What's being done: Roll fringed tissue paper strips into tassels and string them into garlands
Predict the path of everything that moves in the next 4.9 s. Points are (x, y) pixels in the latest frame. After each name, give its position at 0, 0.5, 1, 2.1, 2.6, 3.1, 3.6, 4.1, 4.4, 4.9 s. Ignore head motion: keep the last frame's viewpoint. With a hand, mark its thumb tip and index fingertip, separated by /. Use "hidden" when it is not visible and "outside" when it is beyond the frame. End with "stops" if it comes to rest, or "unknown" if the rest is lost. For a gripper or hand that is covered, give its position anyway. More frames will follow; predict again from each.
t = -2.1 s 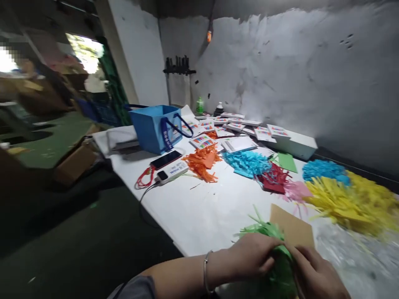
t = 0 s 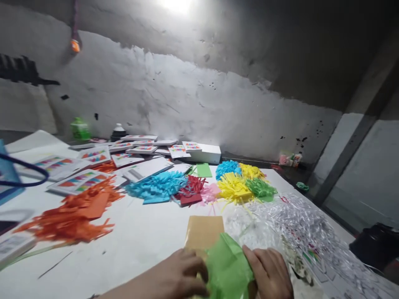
light green fringed tissue strip: (228, 267) outside (167, 284) outside outside (157, 298) (150, 292) (145, 291) (155, 292) (156, 296)
left hand: (208, 294)/(213, 280) (149, 269)/outside outside/(137, 283) outside outside outside (138, 284)/outside (112, 297)/(138, 270) outside (141, 294)/outside
right hand: (247, 267)/(233, 253) (206, 276)/(192, 267) outside/(184, 291) outside outside outside (168, 288)/(157, 291) (165, 294)/outside outside (177, 283)/(170, 289)

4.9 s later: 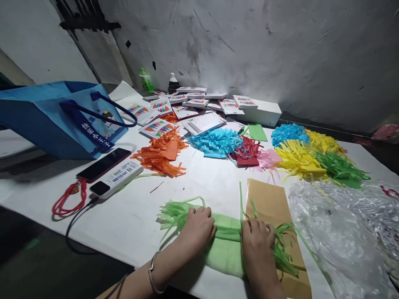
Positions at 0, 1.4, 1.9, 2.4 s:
light green fringed tissue strip: (227, 231) (225, 234) (225, 236) (230, 243)
left hand: (214, 223)/(210, 231) (223, 228)/(220, 230) (225, 229)/(220, 235) (218, 235)/(217, 240)
right hand: (245, 230)/(238, 231) (231, 235)/(228, 245) (233, 243)/(229, 244) (244, 243)/(239, 250)

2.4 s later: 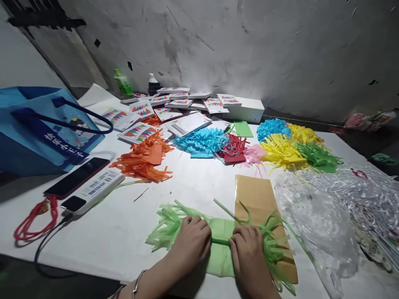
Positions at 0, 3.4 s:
light green fringed tissue strip: (220, 241) outside
brown sheet of glue dots: (262, 220) (295, 227)
left hand: (208, 236)/(208, 241) (362, 277)/(337, 267)

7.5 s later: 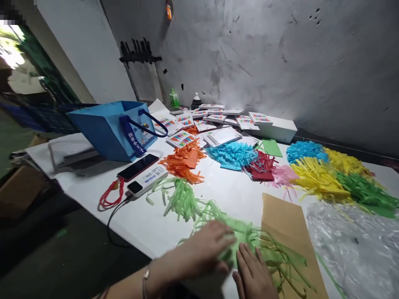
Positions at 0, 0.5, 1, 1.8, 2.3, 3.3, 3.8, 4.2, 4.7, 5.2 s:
light green fringed tissue strip: (242, 239) (230, 267) (240, 264) (243, 253) (244, 257) (244, 267) (242, 272) (242, 277) (238, 288) (246, 290)
left hand: (223, 258)/(231, 233) (205, 248)/(215, 232) (225, 267)/(227, 277) (232, 236)/(236, 230) (235, 258)/(235, 266) (234, 261)/(238, 263) (229, 260)/(228, 268) (233, 273)/(234, 277) (236, 277)/(232, 287) (233, 273)/(236, 279)
right hand: (238, 268)/(236, 252) (254, 291)/(248, 287) (256, 292)/(248, 288) (259, 256)/(257, 268) (254, 274)/(247, 262) (249, 274)/(245, 275) (262, 279)/(256, 283) (251, 285)/(246, 285) (251, 296)/(243, 298) (263, 293)/(257, 293)

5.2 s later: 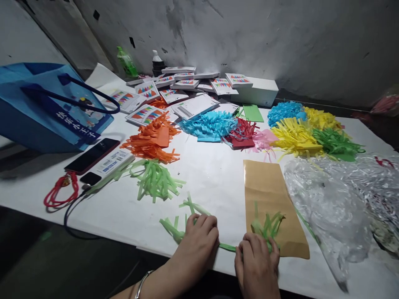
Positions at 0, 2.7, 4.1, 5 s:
light green fringed tissue strip: (227, 248) (353, 290) (257, 275) (256, 268)
left hand: (215, 237)/(218, 241) (351, 269)/(327, 256) (261, 260)/(253, 267) (262, 263)/(257, 267)
right hand: (242, 246)/(237, 247) (346, 279)/(335, 272) (260, 269)/(253, 276) (262, 267)/(255, 272)

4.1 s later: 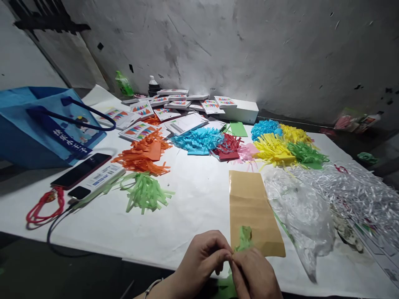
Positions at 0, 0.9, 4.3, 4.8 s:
folded stack of yellow fringed tissue: (274, 149) (274, 149) (277, 146) (281, 137)
left hand: (234, 250)/(230, 261) (235, 253)/(233, 260) (281, 153)/(279, 149) (287, 124)/(282, 125)
right hand: (235, 261)/(230, 269) (237, 261)/(232, 266) (346, 215)/(339, 217) (344, 211)/(338, 208)

